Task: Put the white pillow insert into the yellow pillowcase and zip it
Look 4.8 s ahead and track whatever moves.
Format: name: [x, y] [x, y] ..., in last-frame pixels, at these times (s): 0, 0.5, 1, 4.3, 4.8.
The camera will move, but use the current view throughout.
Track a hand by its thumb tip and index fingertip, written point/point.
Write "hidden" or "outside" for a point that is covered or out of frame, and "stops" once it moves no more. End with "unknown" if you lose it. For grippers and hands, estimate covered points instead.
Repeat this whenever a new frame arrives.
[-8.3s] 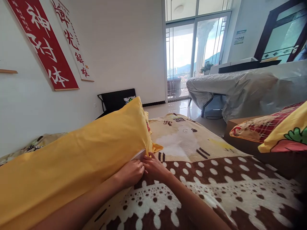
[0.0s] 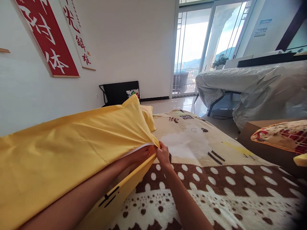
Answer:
yellow zippered pillowcase: [82, 153] [83, 155] [87, 151] [99, 168] [94, 169]
left hand: [153, 153]/[153, 151] [145, 151]/[151, 150] [146, 151]/[153, 154] [98, 147]/[96, 154] [159, 175]/[161, 166]
right hand: [157, 149]/[154, 147] [152, 146]/[150, 144] [151, 151]/[150, 152] [163, 149]/[161, 150] [157, 145]/[155, 149]

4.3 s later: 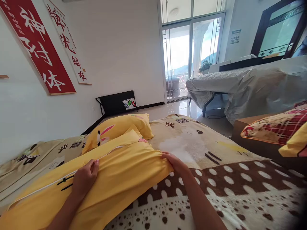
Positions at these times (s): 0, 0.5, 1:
left hand: [96, 161]/[95, 168] [158, 182]/[159, 172] [157, 174]/[159, 175]
right hand: [161, 154]/[159, 156] [154, 151]/[153, 156] [160, 152]/[162, 154]

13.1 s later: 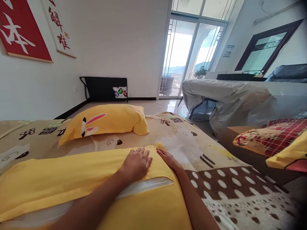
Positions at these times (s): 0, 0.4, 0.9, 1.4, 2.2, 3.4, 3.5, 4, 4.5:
yellow zippered pillowcase: [91, 182] [81, 182] [86, 183] [90, 178] [85, 187] [86, 186] [86, 186] [86, 179] [84, 181]
white pillow insert: [82, 206] [87, 207] [90, 207] [97, 198] [78, 206] [77, 203] [76, 203] [73, 204] [70, 206]
left hand: [152, 158]/[150, 152] [138, 157]/[145, 153] [153, 203]/[154, 208] [159, 194]/[158, 187] [158, 185]/[162, 171] [156, 183]/[151, 176] [156, 183]/[150, 176] [155, 184]/[154, 165] [156, 187]/[155, 177]
right hand: [159, 151]/[157, 150] [145, 199]/[131, 169] [145, 179]/[135, 177] [162, 166]/[149, 160] [164, 166]/[155, 157] [147, 158]/[139, 149] [152, 157]/[144, 150] [155, 150]/[148, 146] [158, 151]/[154, 150]

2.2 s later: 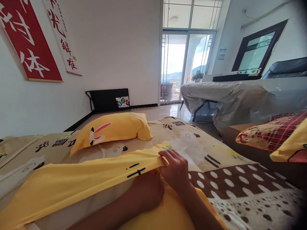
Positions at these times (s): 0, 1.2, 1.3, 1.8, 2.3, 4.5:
yellow zippered pillowcase: [98, 185] [98, 188] [98, 188] [98, 183] [95, 185] [105, 181]
white pillow insert: [94, 204] [91, 205] [90, 205] [88, 205] [85, 207] [97, 202]
left hand: [163, 183]/[166, 171] [161, 182]/[156, 177] [161, 182]/[156, 177] [160, 182]/[158, 166] [161, 185]/[160, 177] [159, 158]/[162, 155]
right hand: [166, 164]/[158, 157] [151, 159]/[144, 152] [155, 158]/[148, 152] [158, 152]/[151, 149] [161, 153]/[157, 152] [165, 157]/[158, 148]

